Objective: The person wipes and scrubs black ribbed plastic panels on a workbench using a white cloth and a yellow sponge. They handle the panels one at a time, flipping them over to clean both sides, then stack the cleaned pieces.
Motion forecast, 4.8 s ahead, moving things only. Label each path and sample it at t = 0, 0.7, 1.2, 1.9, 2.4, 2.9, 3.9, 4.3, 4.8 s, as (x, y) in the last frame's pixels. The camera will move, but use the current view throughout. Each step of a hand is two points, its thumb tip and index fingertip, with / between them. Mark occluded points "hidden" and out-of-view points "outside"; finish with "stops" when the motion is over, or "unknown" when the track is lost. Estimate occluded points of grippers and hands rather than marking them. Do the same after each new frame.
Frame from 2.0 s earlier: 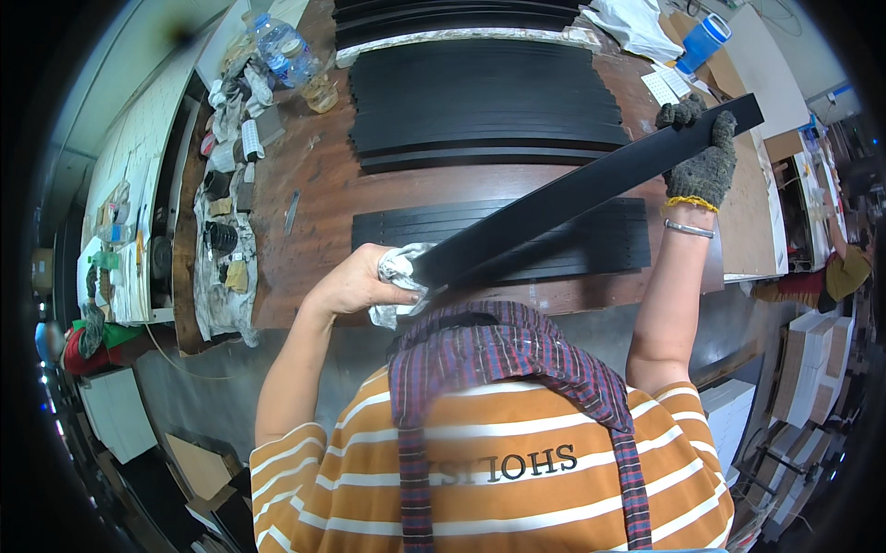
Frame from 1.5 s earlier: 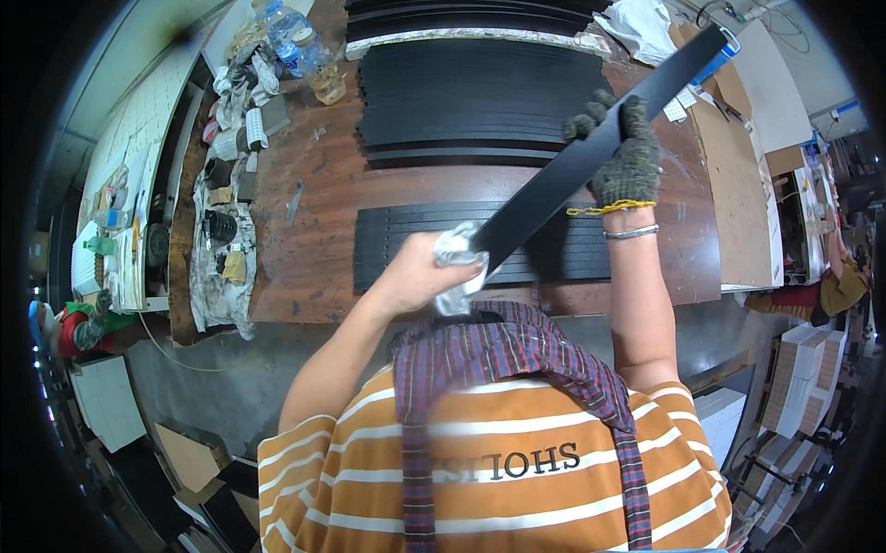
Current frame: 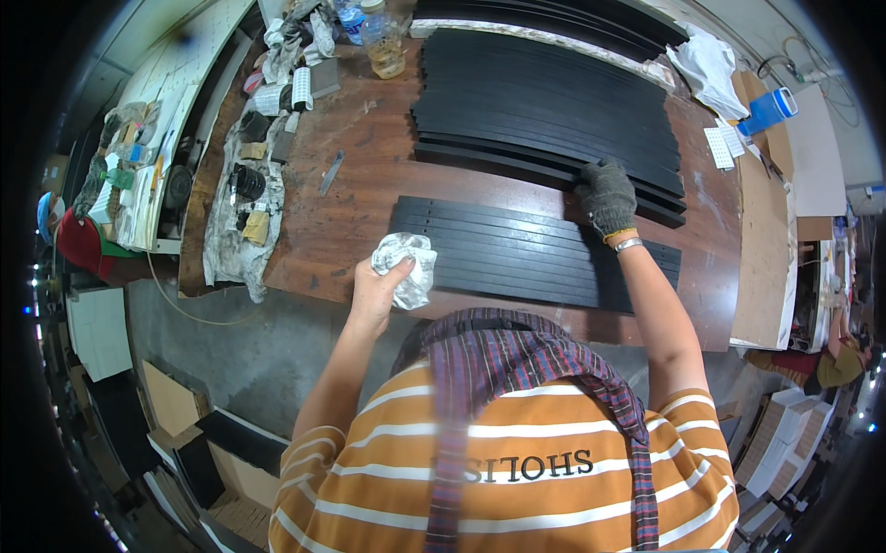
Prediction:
white cloth: (407, 267) (405, 259) (417, 254) (396, 117) (470, 127) (588, 159) (631, 177) (515, 177) (539, 241)
long black panel: (539, 218) (539, 218) (545, 213) (546, 241) (535, 242) (534, 101) (621, 195) (666, 214) (675, 171)
left hand: (410, 262)/(412, 249) (408, 256)/(409, 242) (408, 247)/(412, 238) (374, 153)/(387, 131) (433, 159)/(437, 137) (572, 151)/(574, 135) (604, 212)/(610, 155) (477, 219)/(498, 176) (524, 279)/(535, 231)
right hand: (584, 188)/(590, 175) (682, 179)/(686, 177) (593, 217)/(597, 216) (594, 299)/(612, 263) (570, 312)/(595, 289) (536, 232)/(568, 202) (761, 201)/(737, 178) (791, 239)/(772, 205) (650, 161)/(638, 151)

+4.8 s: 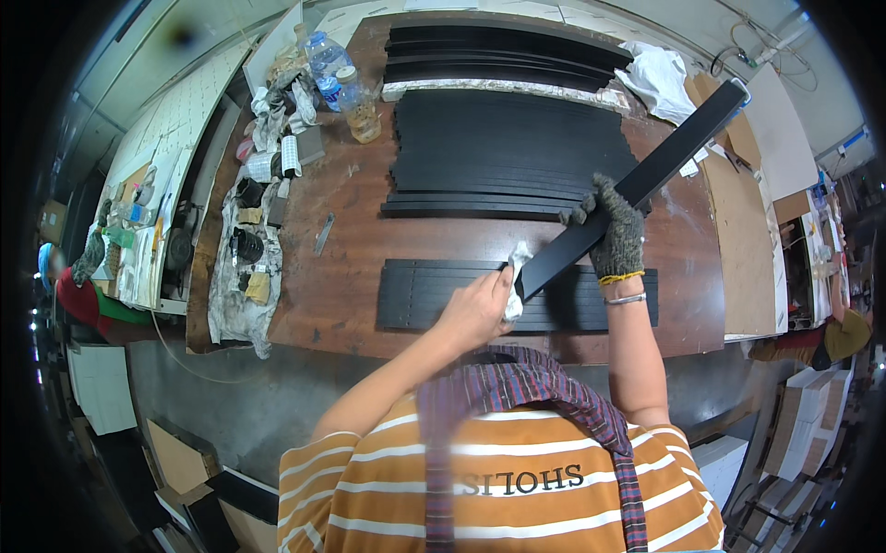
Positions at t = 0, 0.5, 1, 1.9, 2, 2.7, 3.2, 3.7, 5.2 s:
white cloth: (516, 276) (490, 206) (327, 178) (353, 275) (353, 273) (443, 188) (529, 261) (500, 177) (539, 248)
long black panel: (634, 188) (596, 192) (492, 266) (519, 214) stops
long black panel: (498, 264) (498, 264) (498, 264) (509, 265) (513, 265) (498, 255) (496, 262) (461, 177) (690, 241)
left hand: (507, 313)/(510, 268) (501, 262)/(487, 226) (321, 170)/(320, 171) (339, 273)/(341, 272) (340, 270)/(342, 271) (416, 225)/(434, 208) (507, 264)/(512, 239) (475, 187)/(467, 166) (498, 256)/(532, 225)
right hand: (604, 184)/(593, 178) (598, 234)/(587, 223) (548, 345)/(549, 335) (566, 260)/(572, 257) (568, 263)/(574, 261) (563, 306)/(575, 278) (553, 322)/(568, 294) (500, 274)/(526, 244) (762, 257)/(757, 249)

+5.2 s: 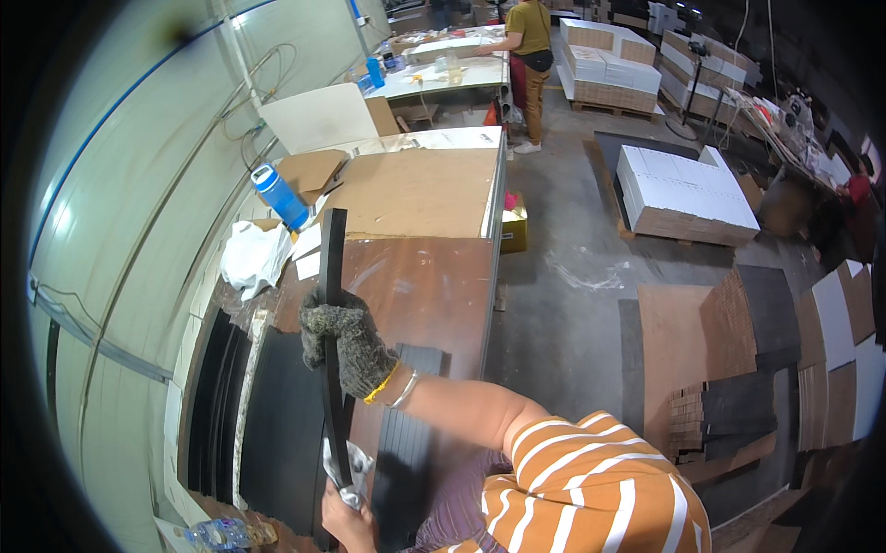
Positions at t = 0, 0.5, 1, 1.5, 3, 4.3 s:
white cloth: (349, 467) (344, 473) (294, 435) (349, 537) outside (333, 523)
long black panel: (331, 353) (320, 336) (347, 333) (346, 353) (391, 499) (361, 446)
long black panel: (389, 422) (389, 422) (389, 422) (389, 422) (389, 422) (371, 468)
left hand: (353, 499)/(326, 474) (354, 493)/(324, 471) (317, 475)/(292, 457) (338, 543)/(336, 539) outside (366, 524)/(339, 522)
right hand: (313, 310)/(310, 311) (305, 384)/(307, 385) (318, 365)/(308, 357) (317, 312)/(303, 317) (418, 487)/(413, 485) (365, 457)/(365, 436)

